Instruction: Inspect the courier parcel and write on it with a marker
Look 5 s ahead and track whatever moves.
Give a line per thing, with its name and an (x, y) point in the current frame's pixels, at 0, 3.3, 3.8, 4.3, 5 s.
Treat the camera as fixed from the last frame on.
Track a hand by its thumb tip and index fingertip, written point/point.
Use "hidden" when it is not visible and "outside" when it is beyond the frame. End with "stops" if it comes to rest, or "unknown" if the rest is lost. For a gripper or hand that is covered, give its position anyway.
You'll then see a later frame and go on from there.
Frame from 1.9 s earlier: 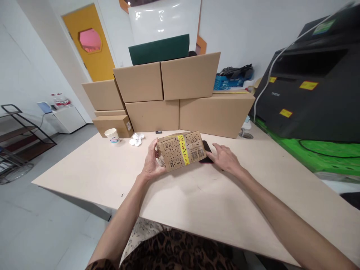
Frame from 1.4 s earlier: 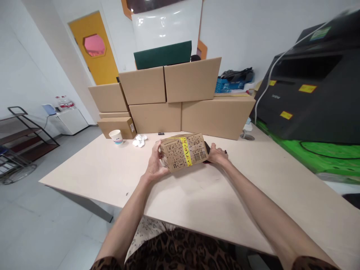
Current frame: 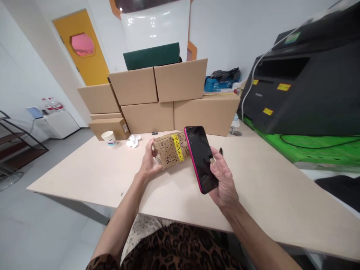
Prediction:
black smartphone with pink edge: (201, 159) (217, 140) hidden hidden (205, 145)
left hand: (169, 165)/(155, 139) (168, 163)/(155, 137) (169, 164)/(155, 138) (168, 166)/(156, 139) (158, 147)/(154, 140)
right hand: (208, 161)/(208, 148) (219, 142)/(223, 138) unknown

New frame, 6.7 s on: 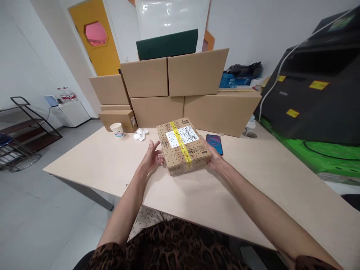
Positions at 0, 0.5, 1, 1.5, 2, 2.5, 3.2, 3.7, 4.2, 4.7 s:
speckled cardboard parcel with yellow tape: (183, 146) (180, 143) (166, 137) (173, 135) (177, 139) (175, 141) (184, 140) (176, 143) (182, 149) (179, 146)
left hand: (152, 139)/(162, 141) (156, 144)/(159, 142) (156, 146)/(162, 153) (158, 142)/(164, 157) (156, 142)/(160, 138) (149, 143)/(153, 133) (162, 148)/(161, 135) (155, 138)/(166, 137) (168, 137)/(172, 136) (167, 134)/(160, 132)
right hand: (198, 136)/(190, 139) (194, 137)/(186, 147) (194, 138)/(196, 147) (194, 138)/(194, 137) (192, 140)/(191, 136) (199, 139)/(196, 129) (201, 134)/(195, 137) (196, 142)/(188, 147) (195, 146)/(192, 147) (197, 141)/(193, 142)

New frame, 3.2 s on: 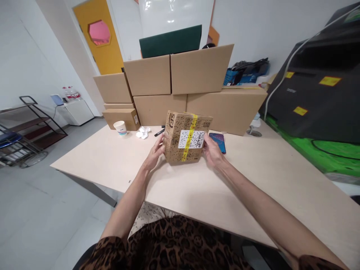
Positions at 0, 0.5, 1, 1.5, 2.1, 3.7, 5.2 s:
speckled cardboard parcel with yellow tape: (187, 138) (178, 141) (185, 147) (181, 144) (186, 142) (195, 142) (187, 144)
left hand: (165, 146)/(163, 133) (158, 135)/(168, 134) (170, 135)/(175, 134) (169, 132)/(162, 130) (171, 137)/(173, 134) (168, 154)/(166, 130) (177, 156)/(173, 137)
right hand: (203, 132)/(197, 135) (199, 140)/(190, 145) (197, 144)/(194, 145) (199, 139)/(196, 140) (204, 141)/(200, 141) (205, 153)/(202, 153) (203, 151)/(204, 137)

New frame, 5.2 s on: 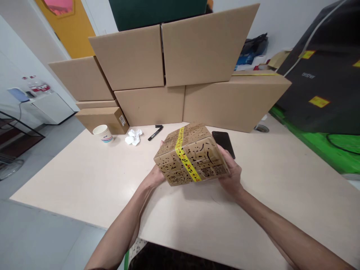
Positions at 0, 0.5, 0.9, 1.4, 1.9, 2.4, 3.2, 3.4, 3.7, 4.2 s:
speckled cardboard parcel with yellow tape: (191, 154) (183, 140) (191, 152) (187, 152) (189, 151) (186, 146) (190, 143) (189, 144) (191, 140) (197, 147)
left hand: (181, 175)/(172, 145) (168, 161)/(168, 146) (167, 155)/(170, 147) (159, 146)/(175, 146) (160, 147)/(173, 147) (160, 148)/(160, 145) (171, 155)/(175, 147) (174, 158)/(170, 143) (170, 153)/(161, 143) (172, 155)/(176, 147)
right hand: (211, 163)/(212, 144) (206, 162)/(210, 158) (217, 152)/(216, 161) (212, 153)/(209, 159) (214, 159)/(209, 152) (212, 156)/(206, 151) (205, 161)/(200, 160) (209, 161)/(202, 161) (215, 156)/(205, 154) (219, 154)/(209, 146)

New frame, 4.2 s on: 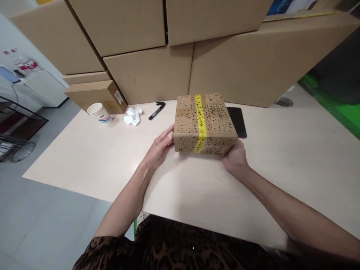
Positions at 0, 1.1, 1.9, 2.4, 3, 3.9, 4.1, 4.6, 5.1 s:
speckled cardboard parcel with yellow tape: (203, 124) (193, 132) (201, 128) (197, 131) (205, 112) (198, 117) (197, 115) (200, 122) (210, 114)
left hand: (174, 134)/(179, 125) (171, 135)/(166, 118) (170, 137)/(168, 115) (164, 129)/(166, 119) (177, 146)/(173, 120) (174, 138)/(169, 118) (178, 142)/(169, 118) (176, 141)/(161, 115) (160, 138)/(156, 111)
right hand: (228, 132)/(217, 123) (225, 136)/(219, 122) (237, 134)/(230, 115) (240, 131)/(223, 119) (243, 133)/(229, 119) (245, 126)/(232, 113) (235, 130)/(224, 116) (235, 129)/(225, 117) (257, 128)/(244, 112)

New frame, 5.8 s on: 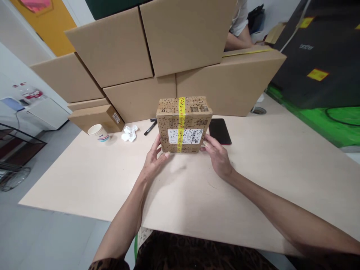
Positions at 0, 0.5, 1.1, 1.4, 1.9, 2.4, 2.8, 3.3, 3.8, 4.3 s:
speckled cardboard parcel with yellow tape: (183, 125) (182, 126) (177, 137) (176, 135) (185, 139) (196, 130) (192, 129) (181, 132) (158, 118) (122, 115)
left hand: (169, 152)/(161, 132) (163, 150)/(160, 132) (163, 146)/(159, 132) (161, 148)/(156, 132) (161, 157)/(160, 135) unknown
right hand: (206, 144)/(201, 133) (209, 141)/(202, 133) (205, 146)/(198, 140) (202, 148)/(197, 140) (208, 138)/(202, 127) (210, 136)/(209, 126) (203, 143)/(204, 130) (210, 137)/(206, 131) (203, 140)/(200, 135) (163, 141)/(161, 139)

